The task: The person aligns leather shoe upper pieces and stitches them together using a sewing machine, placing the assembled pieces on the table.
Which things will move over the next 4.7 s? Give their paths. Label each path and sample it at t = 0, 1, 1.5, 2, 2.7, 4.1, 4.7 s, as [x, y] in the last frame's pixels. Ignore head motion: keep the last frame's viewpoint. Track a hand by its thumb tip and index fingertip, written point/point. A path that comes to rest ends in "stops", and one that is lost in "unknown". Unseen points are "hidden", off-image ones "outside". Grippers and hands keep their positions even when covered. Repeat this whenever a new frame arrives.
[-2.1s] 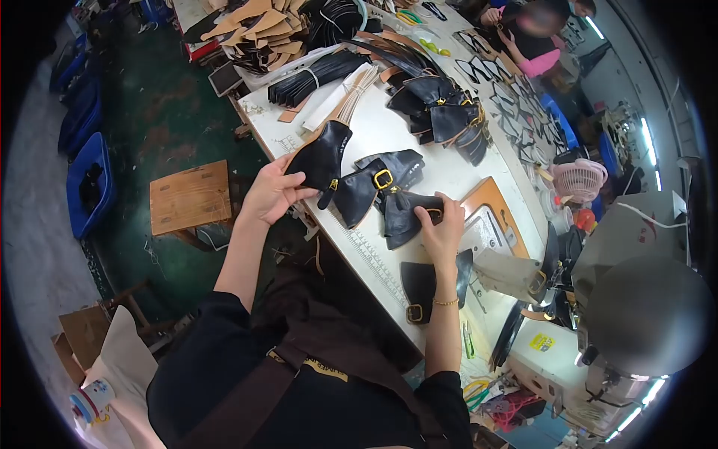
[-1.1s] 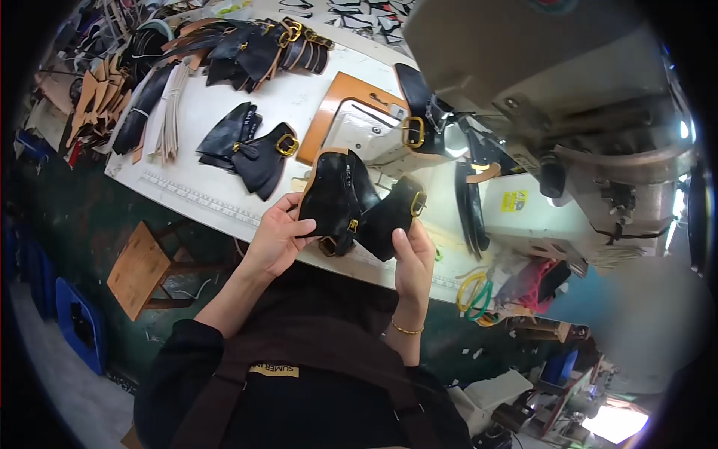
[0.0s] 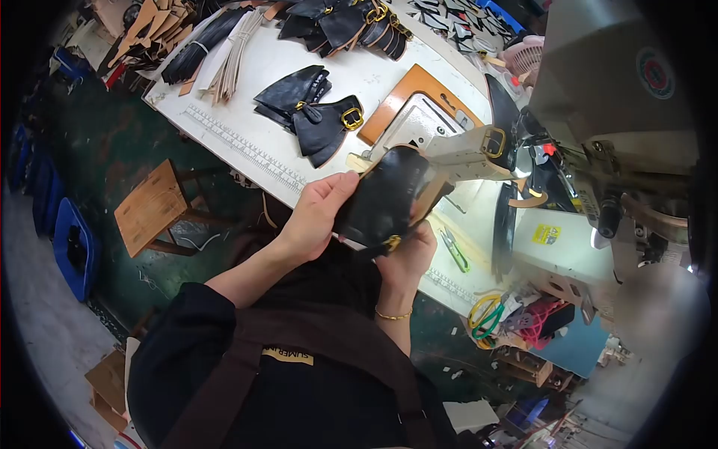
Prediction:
black leather shoe upper with gold buckle and zipper: [384, 202] [387, 207] [401, 203] [404, 195] [269, 57] [116, 131] [321, 83]
left hand: [352, 175]/[368, 190] [375, 190]/[384, 200] [374, 176]/[386, 190] [372, 182]/[387, 175] [251, 92]/[259, 73] [127, 154]/[128, 147] [273, 80]/[293, 81]
right hand: [416, 213]/[403, 202] [425, 217]/[415, 211] [436, 223]/[430, 215] [436, 221]/[434, 216] [357, 119]/[355, 111] [366, 131]/[357, 133] [355, 119]/[351, 110]

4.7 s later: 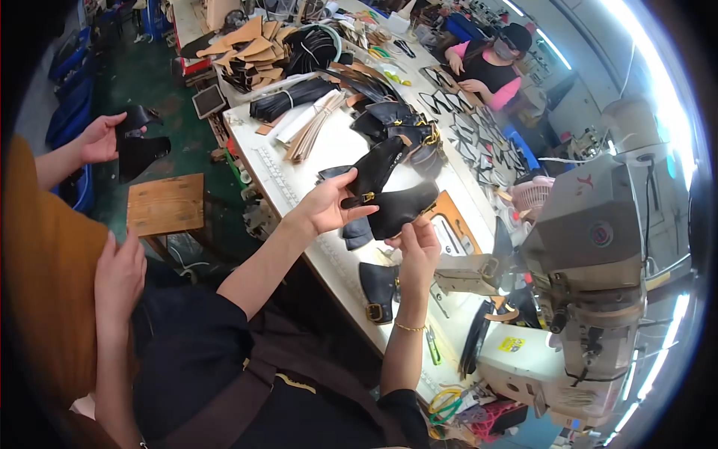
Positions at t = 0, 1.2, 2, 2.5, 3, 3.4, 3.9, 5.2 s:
black leather shoe upper with gold buckle and zipper: [387, 191] [420, 229] [362, 176] [342, 177] [303, 154] [316, 148] [345, 179] [367, 189]
black leather shoe upper with gold buckle and zipper: [501, 256] [501, 256] [501, 256] [501, 256] [501, 256] [501, 256] [501, 256] [493, 273]
left hand: [357, 174]/[369, 181] [398, 216]/[414, 232] [337, 175]/[352, 190] [295, 161]/[287, 197] [282, 144]/[278, 154] [307, 136]/[313, 136] [331, 157]/[336, 154] [501, 278]/[498, 276]
right hand: [404, 228]/[402, 220] [441, 233]/[447, 224] [404, 250]/[409, 245] [388, 231]/[389, 226] [296, 138]/[303, 135] [324, 131]/[331, 127] [390, 162]/[397, 158] [490, 296]/[499, 290]

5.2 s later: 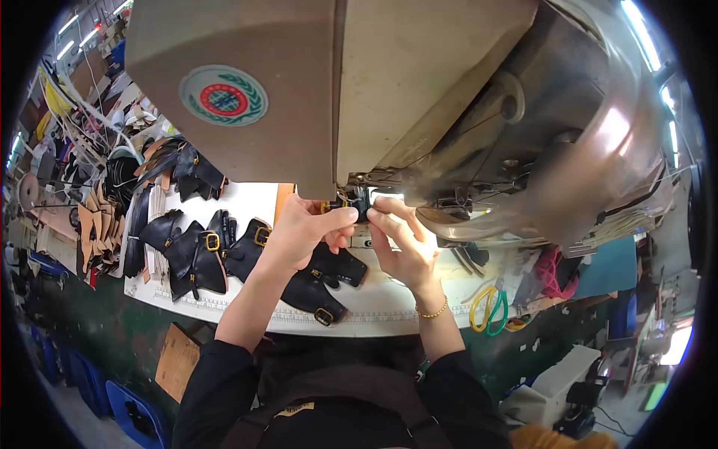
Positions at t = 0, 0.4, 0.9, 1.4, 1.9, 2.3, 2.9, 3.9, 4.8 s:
black leather shoe upper with gold buckle and zipper: [348, 207] [353, 201] [350, 202] [332, 186] [326, 192] [336, 197] [311, 208] [314, 227] [336, 246]
left hand: [351, 212]/[349, 210] [348, 203]/[344, 205] [342, 194]/[342, 185] [308, 169]/[322, 166] [344, 220]/[347, 236] [338, 225]/[328, 194] [325, 143]/[323, 139] [322, 198]/[327, 176] [338, 197]/[343, 205]
right hand: [379, 225]/[374, 215] [378, 221]/[374, 208] [382, 213]/[374, 197] [378, 219]/[378, 198] [406, 213]/[416, 202] [366, 222]/[355, 227] [359, 212]/[344, 223] [326, 233]/[326, 240] [366, 228]/[360, 230]

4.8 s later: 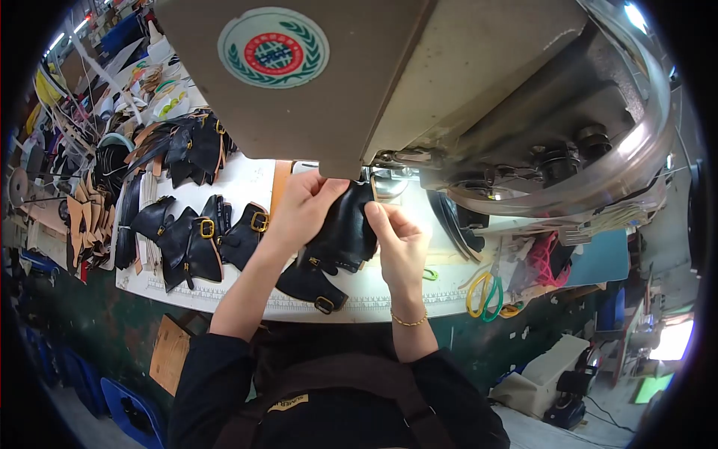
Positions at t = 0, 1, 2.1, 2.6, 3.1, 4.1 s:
black leather shoe upper with gold buckle and zipper: [340, 230] [333, 181] [203, 141] [190, 144] stops
black leather shoe upper with gold buckle and zipper: [311, 281] [311, 281] [311, 281] [323, 260] [332, 248] [339, 216]
left hand: [344, 180]/[348, 188] [328, 142]/[326, 133] [198, 116]/[191, 115] [318, 242]/[297, 241] [350, 205]/[338, 209] [340, 158]/[336, 144]
right hand: [373, 211]/[365, 214] [372, 194]/[366, 204] [393, 233]/[387, 244] [353, 235]/[356, 234] [366, 231]/[357, 238] [363, 213]/[357, 221]

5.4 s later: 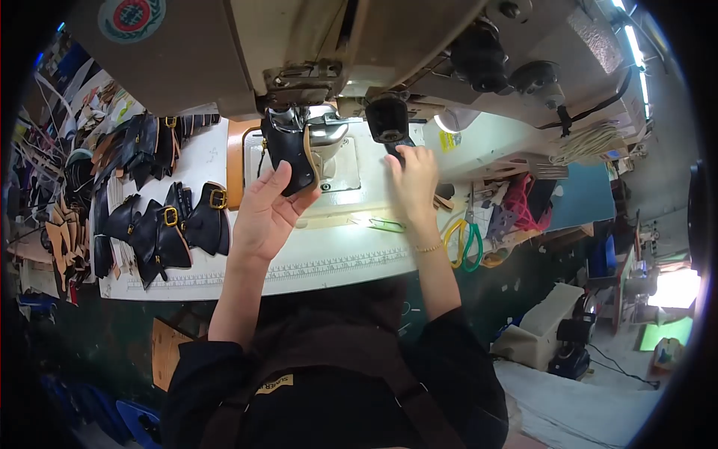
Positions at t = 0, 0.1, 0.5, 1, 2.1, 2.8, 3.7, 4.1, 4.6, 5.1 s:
black leather shoe upper with gold buckle and zipper: [288, 152] [282, 152] [276, 152] [279, 152] [273, 149] [275, 144] [253, 123] [260, 113] stops
black leather shoe upper with buckle: [130, 227] [130, 227] [130, 227] [130, 227] [130, 227] [130, 227] [130, 227] [130, 227] [129, 227] [87, 87]
black leather strip: [402, 148] [401, 146] [383, 142] [328, 158] [324, 159] [323, 138] hidden hidden hidden hidden
left hand: [289, 163]/[304, 164] [279, 163]/[292, 164] [277, 164]/[283, 163] [276, 163]/[284, 164] [296, 169]/[295, 159] [291, 139]/[288, 135] [280, 130]/[285, 126] [270, 167]/[271, 185] [109, 226]/[102, 237] [77, 64]/[71, 67]
right hand: [398, 162]/[400, 157] [396, 156]/[398, 152] [386, 150]/[385, 145] [335, 158]/[332, 161] [331, 147]/[337, 147] [352, 154]/[341, 141] [373, 137]/[367, 125] [363, 150]/[359, 139] [371, 167]/[363, 161] [400, 183]/[391, 177]

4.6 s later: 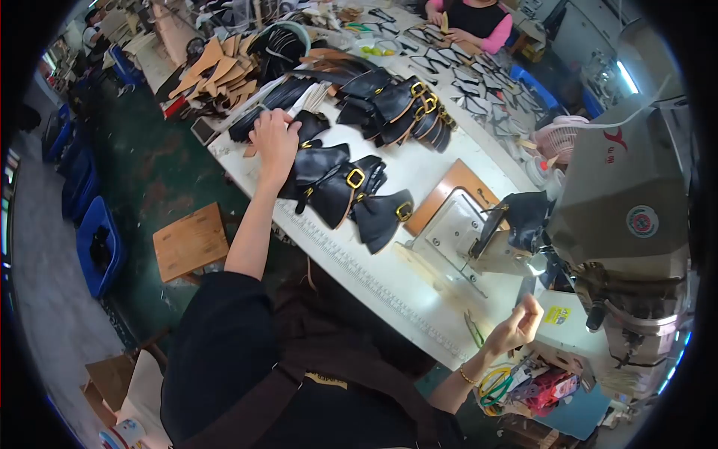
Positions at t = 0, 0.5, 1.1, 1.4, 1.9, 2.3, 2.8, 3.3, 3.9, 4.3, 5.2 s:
black leather shoe upper with gold buckle and zipper: [524, 219] [524, 219] [524, 219] [524, 219] [511, 223] [524, 248] [527, 251] [518, 235] [514, 230] [493, 242] [511, 291]
black leather shoe upper with buckle: [307, 140] [404, 10] hidden hidden hidden hidden hidden hidden hidden hidden hidden
left hand: [297, 120]/[279, 119] outside [498, 206]/[470, 225] [506, 226]/[485, 241] [507, 219]/[508, 216] [519, 240]/[517, 239] [524, 241]/[523, 240] [515, 250]/[514, 255] [515, 269]/[511, 275] [495, 214]/[498, 212] [511, 289]/[517, 276]
right hand: [528, 305]/[528, 298] [526, 324]/[525, 317] [520, 322]/[522, 315] [514, 313]/[519, 305] [540, 308]/[563, 297] [545, 298]/[560, 291] [531, 290]/[546, 280] [524, 289]/[536, 275] [543, 289]/[553, 282] [528, 305]/[523, 304] [524, 307]/[528, 300]

